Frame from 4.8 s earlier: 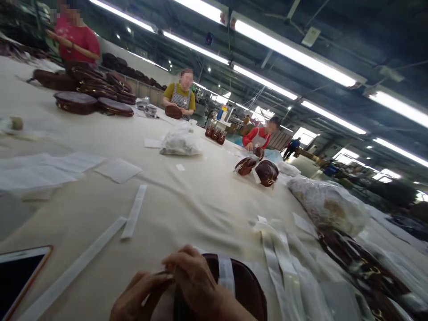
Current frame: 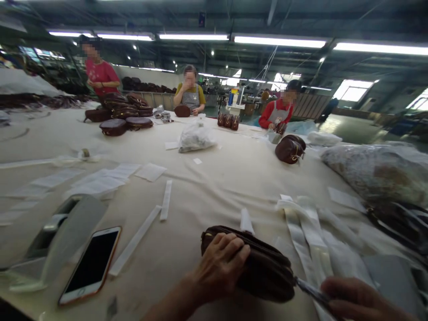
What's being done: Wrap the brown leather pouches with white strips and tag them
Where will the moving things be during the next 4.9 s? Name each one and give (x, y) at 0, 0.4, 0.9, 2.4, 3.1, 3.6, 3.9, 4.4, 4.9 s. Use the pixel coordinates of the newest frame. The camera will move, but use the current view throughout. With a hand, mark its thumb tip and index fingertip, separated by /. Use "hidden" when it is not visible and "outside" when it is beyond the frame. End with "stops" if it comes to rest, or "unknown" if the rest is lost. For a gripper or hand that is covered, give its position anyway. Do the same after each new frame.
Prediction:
brown leather pouch: (249, 264) (244, 270) (244, 259) (241, 257) (238, 257) (241, 262) (244, 274) (250, 279) (249, 270)
left hand: (245, 262)/(250, 249) (241, 264)/(246, 253) (242, 258)/(239, 249) (244, 244)/(236, 244) (236, 245)/(235, 239) (238, 255)/(234, 248) (255, 306)/(246, 276) (249, 270)/(243, 243) (246, 276)/(247, 264)

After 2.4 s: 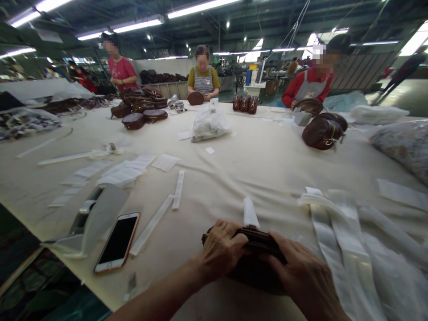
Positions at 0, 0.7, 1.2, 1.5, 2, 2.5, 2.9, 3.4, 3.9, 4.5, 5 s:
brown leather pouch: (249, 259) (246, 258) (250, 262) (251, 278) (259, 283) (258, 275) (254, 272) (257, 275) (265, 269) (277, 264) (248, 271)
left hand: (253, 245)/(245, 243) (244, 245)/(243, 238) (248, 254)/(243, 247) (263, 313)/(254, 278) (259, 273)/(253, 242) (252, 284)/(254, 270) (257, 281)/(256, 276) (260, 294)/(258, 285) (257, 305)/(248, 285) (266, 287)/(260, 230) (245, 277)/(237, 238)
right hand: (270, 249)/(269, 233) (269, 244)/(267, 236) (265, 242)/(256, 239) (257, 252)/(234, 248) (270, 268)/(258, 253) (276, 269)/(270, 259) (275, 278)/(270, 277) (271, 278)/(269, 278) (270, 262)/(268, 260) (278, 249)/(271, 240) (256, 262)/(250, 262)

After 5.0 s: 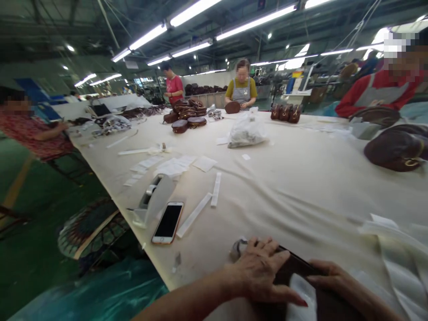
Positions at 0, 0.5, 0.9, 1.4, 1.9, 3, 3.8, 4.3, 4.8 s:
brown leather pouch: (294, 285) (297, 293) (300, 301) (316, 310) (318, 309) (312, 306) (317, 304) (313, 297) (310, 291)
narrow folded white strip: (216, 189) (218, 184) (247, 187) (337, 312) (326, 302) (328, 301) (328, 297) (323, 295) (324, 294)
left hand: (294, 289)/(282, 248) (220, 191)/(215, 188) (236, 197)/(234, 197) (297, 291)/(317, 290) (295, 297)/(315, 292) (311, 299)/(315, 280) (311, 296)/(319, 280) (304, 290)/(315, 279) (307, 290)/(314, 278)

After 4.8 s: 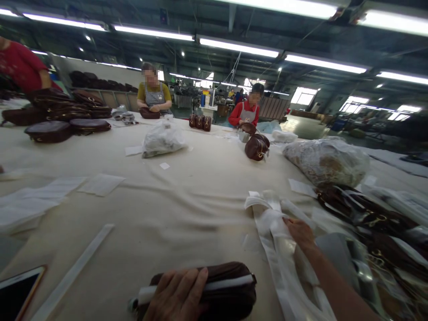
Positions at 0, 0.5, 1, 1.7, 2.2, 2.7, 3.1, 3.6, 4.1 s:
brown leather pouch: (201, 292) (195, 306) (194, 308) (190, 310) (189, 309) (193, 303) (192, 305) (188, 311) (196, 306)
narrow folded white strip: (209, 286) (205, 292) (205, 293) (145, 295) (203, 293) (204, 290) (204, 291) (140, 299) (194, 295)
translucent white wrapping strip: hidden (275, 231) (282, 230) (213, 295) (214, 252) (243, 236) (262, 226) (206, 282) (210, 278)
left hand: (198, 292)/(205, 274) (198, 301)/(205, 275) (196, 307)/(204, 278) (204, 300)/(205, 282) (202, 306)/(203, 274) (199, 305)/(204, 275) (199, 305)/(204, 276) (200, 300)/(201, 268) outside/(210, 289)
right hand: (281, 216)/(285, 221) (277, 209)/(280, 213) (287, 209)/(286, 213) (228, 276)/(219, 264) (219, 236)/(214, 235) unknown

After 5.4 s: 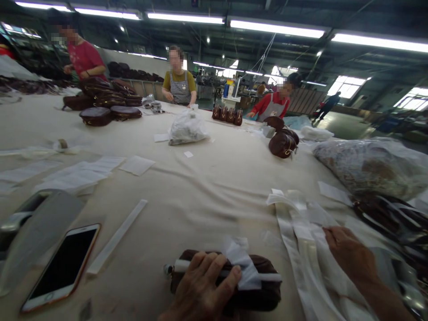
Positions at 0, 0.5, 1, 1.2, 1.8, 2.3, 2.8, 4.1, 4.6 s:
brown leather pouch: (227, 281) (229, 286) (224, 285) (224, 284) (224, 286) (216, 290) (224, 287) (235, 288) (244, 292)
narrow folded white strip: (225, 273) (226, 274) (231, 276) (234, 275) (235, 276) (176, 268) (220, 274) hidden hidden
translucent white wrapping strip: (243, 264) (244, 264) (246, 252) (263, 227) (240, 218) (213, 289) (235, 273) (217, 240) (227, 242)
left hand: (237, 300)/(239, 270) (228, 285)/(240, 270) (232, 288)/(233, 260) (229, 284)/(231, 262) (234, 287)/(234, 263) (222, 274)/(217, 242) (226, 290)/(235, 264) (236, 232)/(230, 233) (242, 237)/(239, 240)
right hand: (324, 230)/(322, 232) (287, 243)/(283, 234) (250, 241)/(244, 243) (268, 223)/(265, 227) (250, 218)/(250, 223) (249, 256)/(236, 253) (231, 252)/(227, 257) unknown

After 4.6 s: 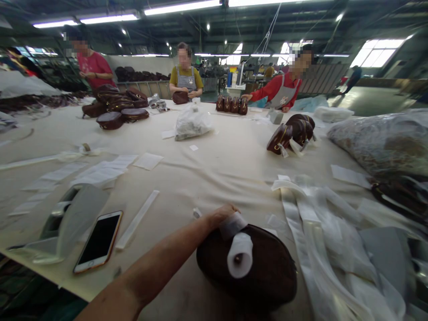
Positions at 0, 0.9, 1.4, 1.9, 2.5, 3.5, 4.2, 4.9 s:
brown leather pouch: (247, 266) (246, 258) (246, 258) (245, 259) (242, 258) (242, 254) stops
translucent white wrapping strip: (233, 225) (237, 226) (247, 212) (241, 204) stops
left hand: (246, 219)/(243, 222) (245, 220)/(241, 222) (244, 227)/(240, 224) (243, 227)/(242, 219) (233, 247)/(249, 232) (237, 288)/(248, 284) (246, 289)/(249, 276) (235, 285)/(248, 277)

